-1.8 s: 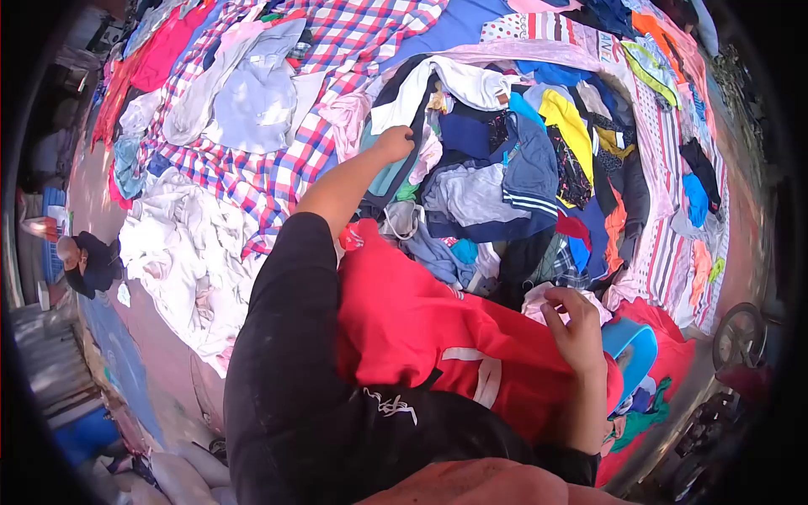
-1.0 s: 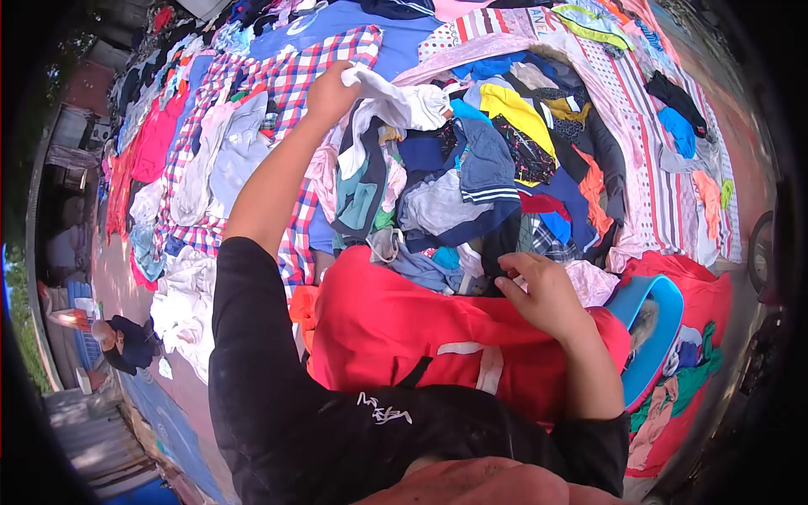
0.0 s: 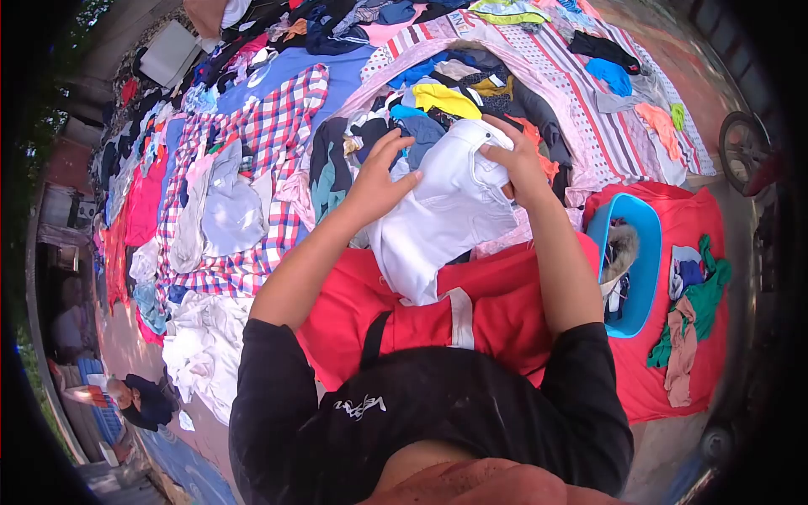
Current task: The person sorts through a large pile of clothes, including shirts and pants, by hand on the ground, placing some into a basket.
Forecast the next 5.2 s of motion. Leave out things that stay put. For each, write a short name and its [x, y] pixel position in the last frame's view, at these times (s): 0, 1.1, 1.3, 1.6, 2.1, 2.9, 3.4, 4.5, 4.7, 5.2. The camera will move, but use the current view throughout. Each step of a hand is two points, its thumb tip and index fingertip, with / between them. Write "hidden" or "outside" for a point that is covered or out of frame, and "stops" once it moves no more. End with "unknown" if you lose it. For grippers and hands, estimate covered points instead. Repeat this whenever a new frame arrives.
white pants: [448, 202] [437, 161] [425, 158] [439, 156] [415, 146] [214, 332] [214, 332] hidden hidden hidden
teal and navy hooded jacket: [328, 170] [328, 170] [328, 170] [328, 170] [328, 170] [328, 170] [324, 180] [424, 139] [426, 171] [414, 72]
left hand: [416, 176]/[411, 141] [382, 144]/[393, 133] [369, 141]/[382, 132] [408, 171]/[413, 154] [426, 196]/[413, 166] [263, 321]/[261, 320] [340, 237]/[334, 222] [335, 91]/[336, 89] [289, 113]/[288, 120] [211, 62]/[215, 70]
right hand: [484, 152]/[480, 126] [506, 120]/[505, 124] [504, 121]/[488, 118] [475, 147]/[472, 139] [449, 156]/[434, 155] [450, 165]/[445, 165] [439, 178]/[440, 176] [502, 127]/[499, 128] [564, 93]/[563, 92] outside

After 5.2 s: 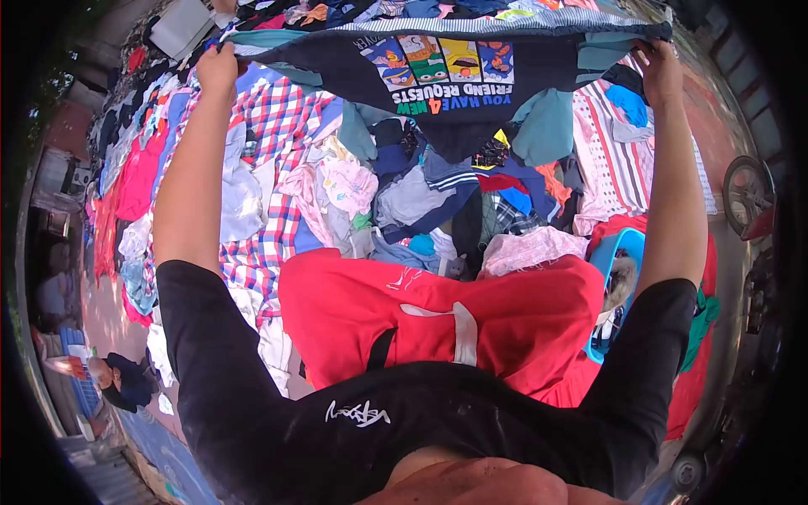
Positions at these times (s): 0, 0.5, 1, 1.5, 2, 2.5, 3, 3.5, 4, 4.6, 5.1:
teal and navy hooded jacket: [448, 82] [500, 155] [488, 174] [471, 176] [471, 161] [469, 229] [417, 273] [174, 163] [204, 181] stops
small pale pink printed garment: [347, 181] [347, 181] [347, 181] [347, 181] [347, 181] [347, 181] [347, 181] [347, 181] [345, 174] [388, 157] [459, 263]
left hand: [230, 41]/[233, 49] [384, 135]/[382, 127] [464, 243]/[465, 236] [433, 208]/[411, 201] [479, 200]/[470, 204] [463, 236]/[467, 212] [392, 243]/[407, 232] [186, 189]/[195, 196] [367, 193]/[362, 192] [381, 104]/[387, 99] [432, 182]/[424, 159]
right hand: [656, 41]/[649, 35] [610, 181]/[609, 165] [538, 213]/[538, 206] [501, 220]/[523, 215] [480, 204]/[485, 202] [527, 170]/[516, 177] [546, 149]/[536, 153] [519, 164]/[511, 168] [497, 175]/[495, 176] [459, 216]/[466, 187] [461, 256]/[455, 244]

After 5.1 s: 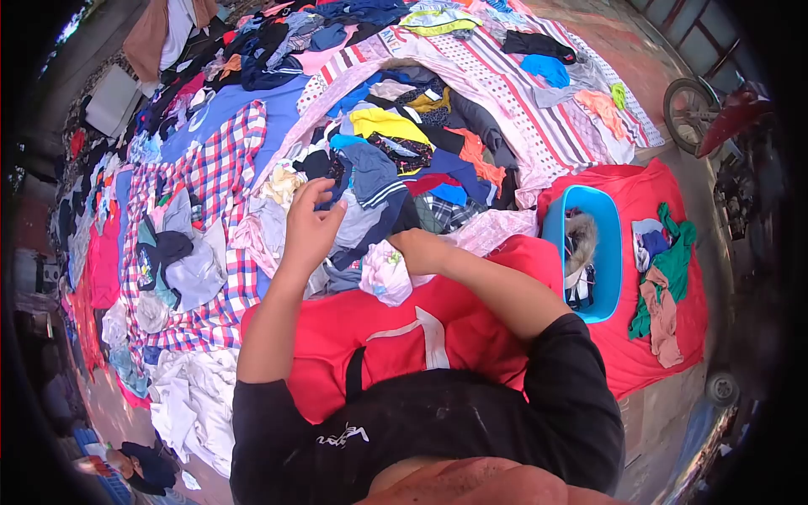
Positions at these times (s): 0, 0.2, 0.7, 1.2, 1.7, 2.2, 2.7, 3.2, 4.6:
small pale pink printed garment: [385, 271] [403, 318] [391, 25] [482, 29] stops
blue denim jacket with striped hem: [372, 174] [372, 174] [372, 174] [369, 173] [373, 171] [431, 201] [375, 173] [269, 163] [132, 233]
left hand: [342, 203]/[332, 184] [346, 215]/[339, 205] [352, 245]/[348, 241] [367, 200]/[365, 198] [404, 179]/[400, 170] [366, 228]/[369, 210] [266, 156]/[264, 158] [210, 95]/[220, 85] [114, 310]/[104, 314]
right hand: [399, 264]/[392, 254] [421, 293]/[407, 292] [410, 147]/[404, 139] [405, 240]/[399, 220] [412, 175]/[408, 155] [445, 176]/[426, 169] [482, 135]/[485, 126] [408, 277]/[391, 263] [403, 236]/[396, 212]

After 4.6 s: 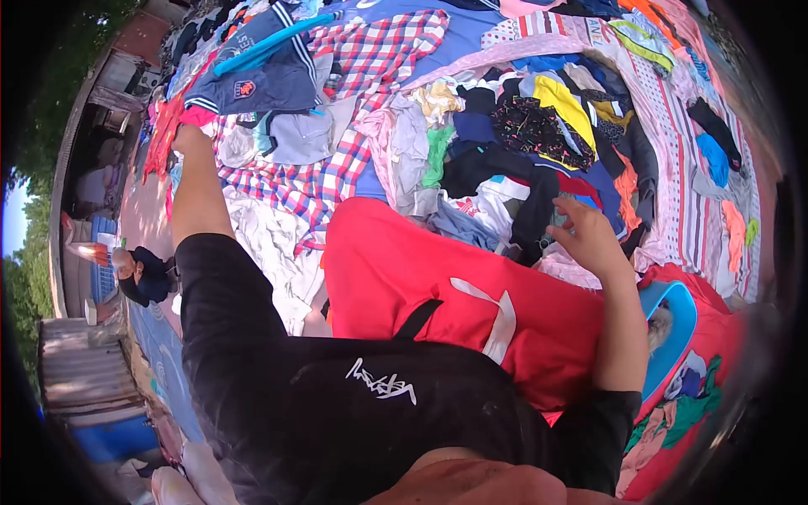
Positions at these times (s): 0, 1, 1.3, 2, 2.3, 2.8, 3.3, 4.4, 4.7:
blue denim jacket with striped hem: [259, 69] [267, 106] stops
black floral garment: [533, 129] [546, 129] [559, 152] [518, 256] [671, 121] [690, 94] [699, 79] stops
yellow and blue zip jacket: [564, 107] [564, 107] [564, 107] [564, 107] [564, 107] [564, 107] [553, 118] [540, 228] [526, 185]
left hand: [201, 133]/[188, 132] [510, 140]/[509, 138] [532, 163]/[535, 163] [505, 174]/[500, 153] [515, 194]/[515, 173] [512, 235]/[516, 216] [507, 239]/[508, 222] [516, 141]/[512, 108] [484, 118]/[478, 106]
right hand: [555, 232]/[560, 204] [568, 237]/[572, 207] [555, 223]/[569, 189] [525, 258]/[531, 256] [712, 137]/[704, 130] [546, 182]/[559, 191] [569, 169]/[568, 169] [626, 121]/[620, 128] [610, 168]/[610, 179]

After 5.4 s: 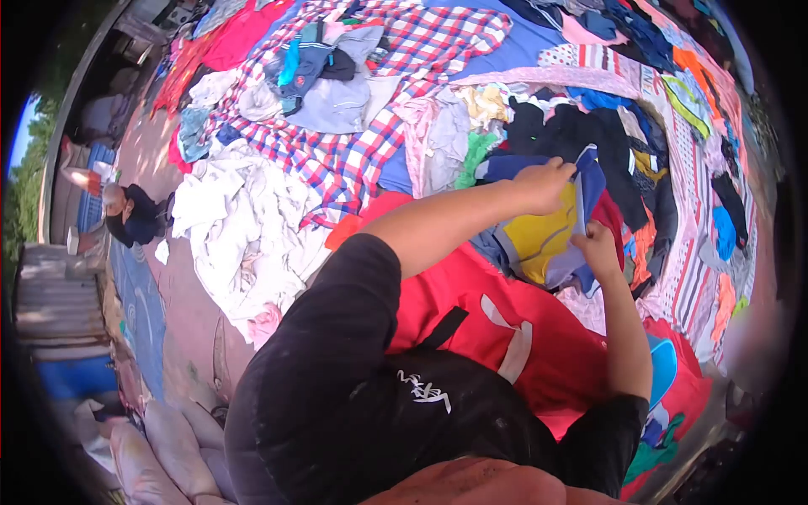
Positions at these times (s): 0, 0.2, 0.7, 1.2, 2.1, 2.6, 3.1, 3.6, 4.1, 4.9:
yellow and blue zip jacket: [549, 227] [551, 267] [490, 133] [348, 10] [336, 25] stops
black leggings: [593, 136] [593, 136] [593, 136] [593, 136] [620, 220] [602, 228] [564, 186] [601, 238] [604, 249] outside
left hand: [557, 205]/[569, 169] [567, 240]/[578, 215] [465, 62]/[458, 68] [478, 128]/[471, 131] [654, 233]/[651, 222] [603, 258]/[609, 252] [588, 137]/[612, 145] [602, 277]/[613, 236] [604, 282]/[606, 267] [353, 76]/[353, 78]
right hand: [576, 241]/[584, 243] [588, 282]/[592, 285] [642, 263]/[644, 263] [627, 263]/[632, 256] [635, 231]/[659, 217] [688, 242]/[689, 220] [565, 277]/[593, 236] [673, 243]/[653, 217] [679, 248]/[667, 240] [654, 248]/[652, 241]

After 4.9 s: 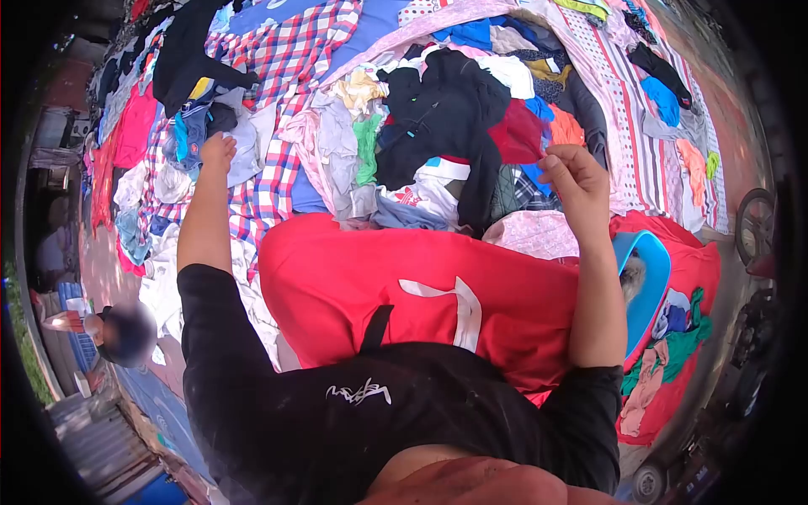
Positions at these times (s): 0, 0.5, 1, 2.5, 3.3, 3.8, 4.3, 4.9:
black leggings: [187, 57] [212, 79] stops
black long-sleeved top: [442, 124] [446, 110] [460, 101] [475, 185] [149, 101] [189, 100] stops
dark red velvet and tulle dress: [518, 131] [518, 131] [518, 131] [518, 131] [518, 131] [486, 120] [548, 145] [532, 251]
left hand: [219, 132]/[222, 133] [421, 162]/[406, 144] [403, 80]/[400, 75] [443, 132]/[446, 125] [295, 111]/[293, 112] [494, 155]/[480, 145] [483, 105]/[487, 102] [496, 161]/[469, 95]
right hand: [552, 159]/[547, 152] [531, 175]/[532, 167] [521, 182]/[523, 172] [534, 191]/[546, 168] [523, 191]/[535, 171] [540, 186]/[552, 175] [519, 180]/[553, 134] [554, 166]/[555, 156]

